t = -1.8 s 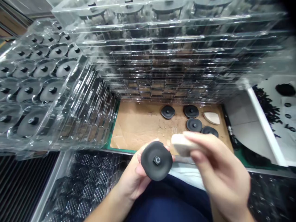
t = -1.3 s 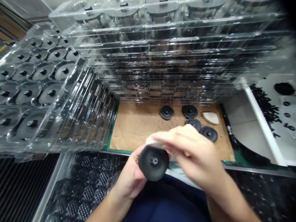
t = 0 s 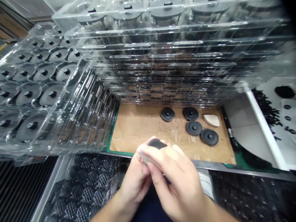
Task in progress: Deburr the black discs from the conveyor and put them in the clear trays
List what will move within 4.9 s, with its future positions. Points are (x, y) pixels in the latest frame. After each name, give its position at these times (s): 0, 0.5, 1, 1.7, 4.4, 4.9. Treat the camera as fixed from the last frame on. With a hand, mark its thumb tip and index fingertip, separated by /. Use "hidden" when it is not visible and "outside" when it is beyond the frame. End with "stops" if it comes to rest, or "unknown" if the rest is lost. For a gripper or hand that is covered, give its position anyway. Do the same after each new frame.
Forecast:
black plastic disc: (156, 152) (152, 158) (151, 162) (134, 154) hidden hidden
beige wedge-shaped sponge: (146, 157) (169, 164) (145, 149) (150, 135) stops
left hand: (151, 164)/(151, 138) (148, 171)/(153, 140) (143, 163)/(159, 147) (120, 154)/(139, 136) unknown
right hand: (161, 166)/(149, 153) (172, 165)/(160, 157) (157, 143)/(144, 146) (160, 144)/(155, 144) unknown

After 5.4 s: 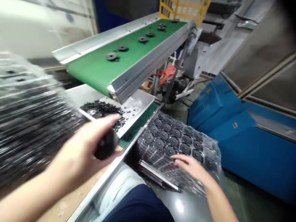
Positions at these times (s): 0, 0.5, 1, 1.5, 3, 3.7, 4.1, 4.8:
black plastic disc: (105, 142) outside outside outside outside outside outside outside
left hand: (116, 158)/(116, 130) outside outside unknown
right hand: (175, 160)/(171, 159) outside outside outside unknown

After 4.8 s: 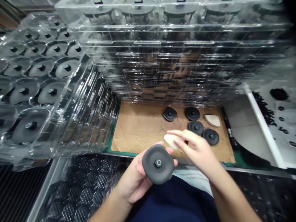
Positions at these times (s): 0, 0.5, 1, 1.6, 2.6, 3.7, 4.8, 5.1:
black plastic disc: (158, 164) (153, 153) (163, 154) (166, 163) (168, 176) hidden (159, 161) (156, 160)
beige wedge-shaped sponge: (173, 141) (170, 144) (178, 147) (185, 191) hidden (147, 153) (160, 178) (187, 160)
left hand: (147, 167)/(163, 145) (144, 156)/(153, 139) (160, 161)/(160, 137) (176, 173)/(168, 143) (174, 174)/(176, 158) unknown
right hand: (173, 139)/(165, 135) (169, 148)/(165, 140) (175, 148)/(170, 143) (175, 177)/(162, 173) (172, 154)/(158, 159) (166, 153)/(152, 154) (169, 177)/(154, 169) (187, 156)/(181, 150)

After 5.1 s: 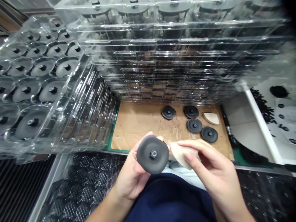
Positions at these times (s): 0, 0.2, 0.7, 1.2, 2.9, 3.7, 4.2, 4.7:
black plastic disc: (153, 155) (153, 155) (156, 158) (162, 162) (164, 167) (170, 165) (166, 167) (163, 170)
beige wedge-shaped sponge: (183, 154) (182, 151) (185, 152) (164, 148) (161, 142) (182, 141) (171, 155) hidden
left hand: (152, 166)/(150, 137) (152, 164)/(150, 136) (149, 171)/(153, 138) (156, 177)/(159, 142) (160, 174)/(172, 152) (168, 179)/(170, 144) unknown
right hand: (184, 152)/(177, 146) (182, 149)/(178, 141) (186, 152)/(181, 145) (178, 159)/(165, 155) (172, 149)/(156, 145) (180, 146)/(171, 139) (178, 165)/(156, 165) (168, 167)/(149, 170)

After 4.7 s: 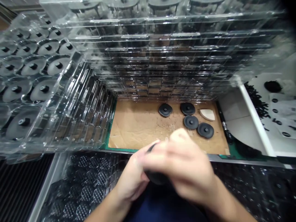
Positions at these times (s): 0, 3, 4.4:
beige wedge-shaped sponge: hidden (153, 151) (154, 161)
right hand: (159, 161)/(141, 165) (166, 163)/(149, 165) (168, 161)/(150, 162)

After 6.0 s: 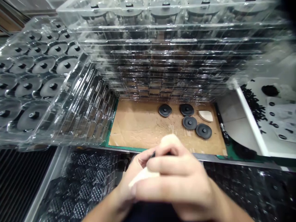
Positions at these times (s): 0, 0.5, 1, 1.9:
black plastic disc: hidden (158, 161) (153, 151) (157, 150)
beige wedge-shaped sponge: (143, 177) (140, 166) (168, 127) (143, 148)
right hand: (158, 168)/(143, 173) (155, 159)/(141, 163) (166, 133)/(160, 128) (158, 158)/(142, 147)

